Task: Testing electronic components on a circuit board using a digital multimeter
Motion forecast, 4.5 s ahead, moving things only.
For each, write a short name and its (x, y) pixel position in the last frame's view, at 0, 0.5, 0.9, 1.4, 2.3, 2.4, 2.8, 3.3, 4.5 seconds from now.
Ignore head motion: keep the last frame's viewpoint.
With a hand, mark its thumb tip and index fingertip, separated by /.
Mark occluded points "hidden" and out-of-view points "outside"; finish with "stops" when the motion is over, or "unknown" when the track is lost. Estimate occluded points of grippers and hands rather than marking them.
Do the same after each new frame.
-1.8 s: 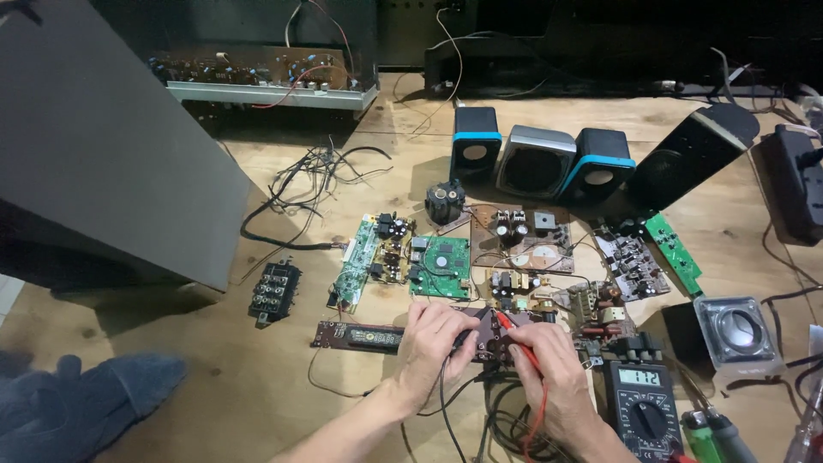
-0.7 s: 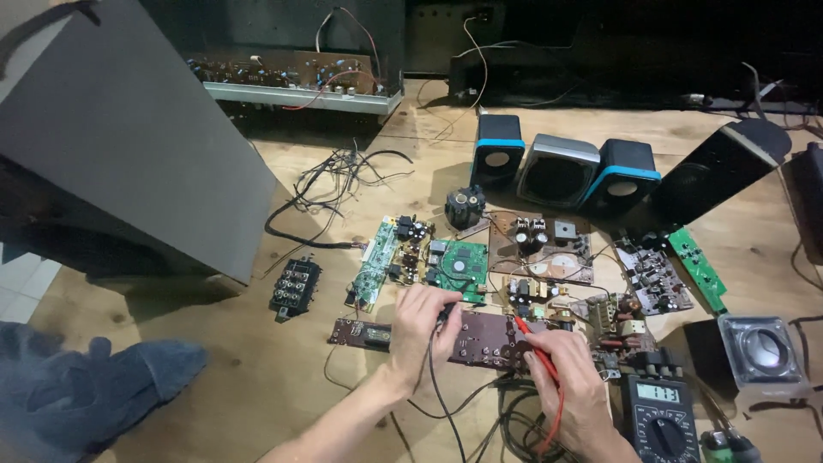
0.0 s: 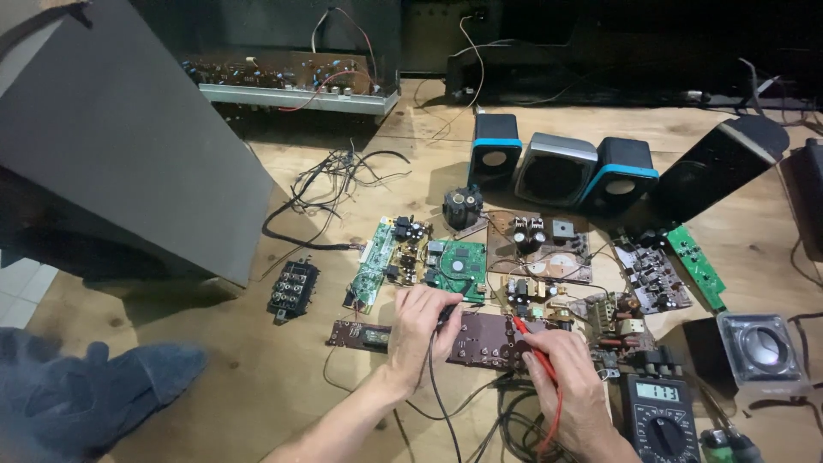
black multimeter probe: (445, 314) (445, 314) (446, 313) (444, 314) (486, 356) (485, 355) (483, 347) stops
left hand: (459, 310)/(461, 300) (460, 311)/(460, 301) (460, 310)/(460, 300) (458, 313)/(458, 302) (500, 355)/(503, 347) (498, 353)/(501, 344) (496, 348)/(500, 336) stops

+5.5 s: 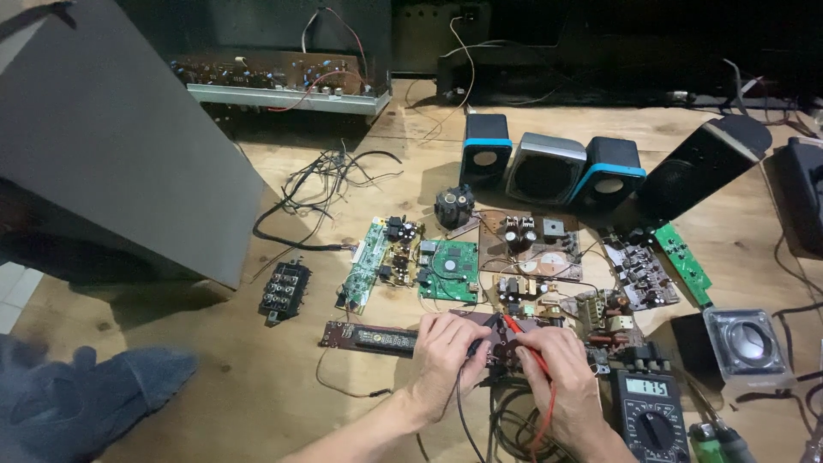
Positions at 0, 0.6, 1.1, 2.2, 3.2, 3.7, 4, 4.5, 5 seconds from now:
red multimeter probe: (525, 341) (525, 341) (523, 352) (498, 381) (497, 366) (500, 367) (500, 367) (502, 366) (522, 344)
black multimeter probe: (475, 345) (475, 344) (421, 362) (418, 381) (406, 340) (390, 329) (393, 328) (397, 331) (467, 346)
left hand: (486, 347)/(489, 335) (486, 345)/(489, 333) (437, 363)/(435, 353) (439, 377)/(435, 373) (423, 333)/(420, 327) (406, 319)/(402, 314) (409, 321)/(404, 314) (412, 318)/(409, 315) (480, 342)/(480, 336)
right hand: (519, 359)/(517, 342) (520, 357)/(518, 342) (517, 360)/(517, 348) (494, 390)/(491, 384) (492, 382)/(488, 361) (495, 383)/(491, 362) (495, 383)/(491, 363) (497, 379)/(492, 361) (515, 360)/(515, 334)

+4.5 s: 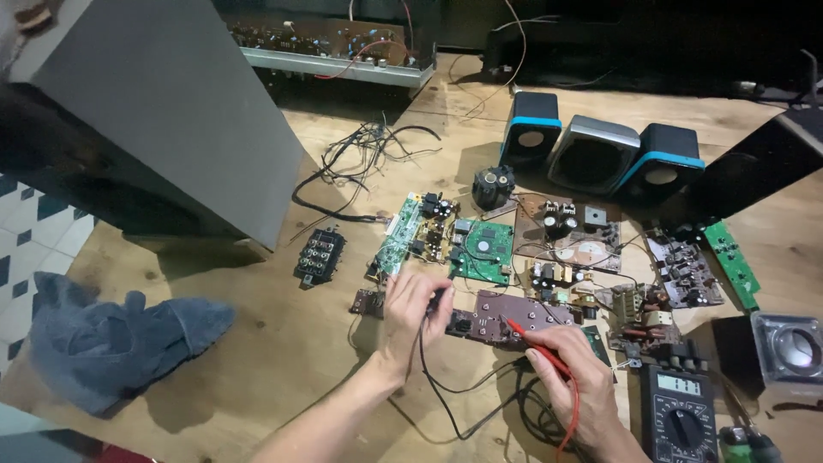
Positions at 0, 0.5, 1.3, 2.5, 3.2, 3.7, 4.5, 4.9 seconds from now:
red multimeter probe: (536, 345) (559, 325) (563, 326) (561, 324) (557, 323) (572, 324) stops
black multimeter probe: (435, 300) (504, 321) (516, 315) stops
left hand: (450, 289)/(448, 285) (517, 318)/(519, 312) (525, 319)/(532, 305) stops
right hand: (530, 357)/(527, 339) (551, 340)/(553, 314) (556, 343)/(557, 316) (553, 345)/(554, 316) (552, 343)/(552, 314) (562, 341)/(565, 315) stops

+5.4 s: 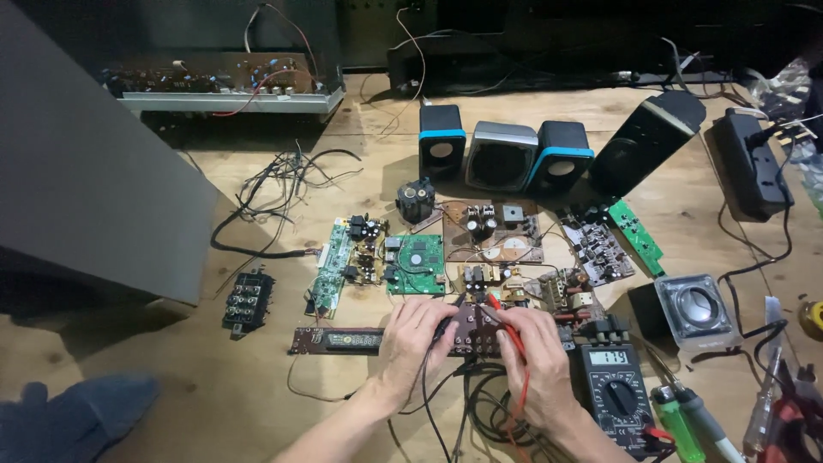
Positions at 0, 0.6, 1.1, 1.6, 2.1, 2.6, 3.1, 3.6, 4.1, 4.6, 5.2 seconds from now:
black multimeter probe: (445, 323) (444, 324) (444, 324) (445, 326) (444, 328) (444, 329) (441, 326) (406, 308) (427, 329) (434, 322) (434, 323)
left hand: (454, 326)/(455, 310) (452, 327)/(455, 311) (454, 327)/(455, 311) (455, 329)/(458, 313) (455, 330)/(457, 313) (455, 330)/(458, 314) (452, 326)/(453, 311) (421, 303)/(420, 294) (441, 326)/(442, 318) (446, 325)/(448, 308) (450, 324)/(450, 309)
right hand: (499, 338)/(498, 314) (500, 338)/(499, 315) (500, 338)/(499, 316) (501, 341)/(499, 326) (501, 341)/(499, 324) (493, 345)/(489, 330) (495, 343)/(494, 325) (487, 336)/(486, 319) (486, 339)/(487, 322) stops

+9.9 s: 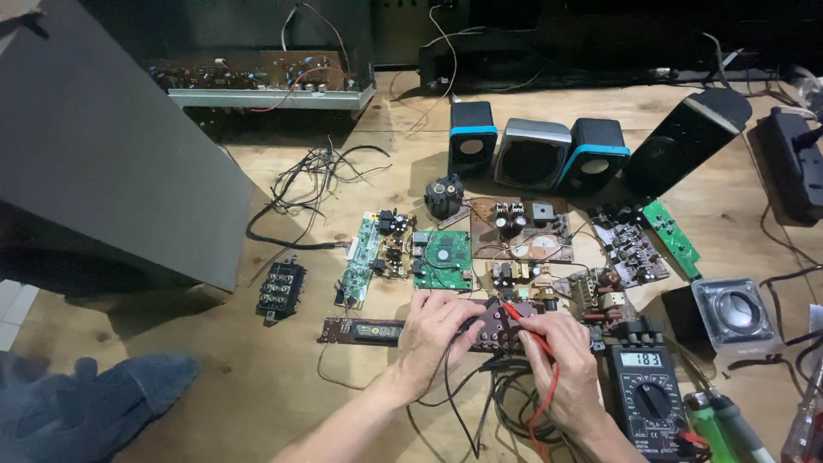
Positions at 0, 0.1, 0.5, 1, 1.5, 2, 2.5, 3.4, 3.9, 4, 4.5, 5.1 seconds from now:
red multimeter probe: (527, 328) (529, 328) (528, 328) (533, 340) (535, 345) (524, 358) (509, 366) (510, 368) (536, 361) (535, 361) (545, 337) (531, 330)
black multimeter probe: (468, 323) (468, 323) (468, 323) (466, 322) (442, 359) (439, 371) (424, 363) (421, 365) (429, 365) (436, 366) (452, 356) (468, 323)
left hand: (481, 327)/(482, 311) (481, 326)/(482, 311) (481, 328)/(482, 312) (480, 327)/(481, 310) (463, 354)/(459, 348) (458, 367)/(455, 363) (444, 360)/(444, 359) (440, 360)/(437, 362) (449, 361)/(449, 358) (456, 362)/(454, 359) (472, 350)/(469, 346) (484, 323)/(485, 309)
right hand: (524, 340)/(522, 327) (524, 340)/(523, 327) (525, 340)/(524, 327) (527, 351)/(529, 336) (527, 356)/(527, 342) (516, 363)/(514, 356) (501, 381)/(496, 364) (500, 381)/(495, 366) (529, 365)/(527, 362) (527, 366)/(525, 363) (540, 349)/(542, 334) (528, 345)/(526, 328)

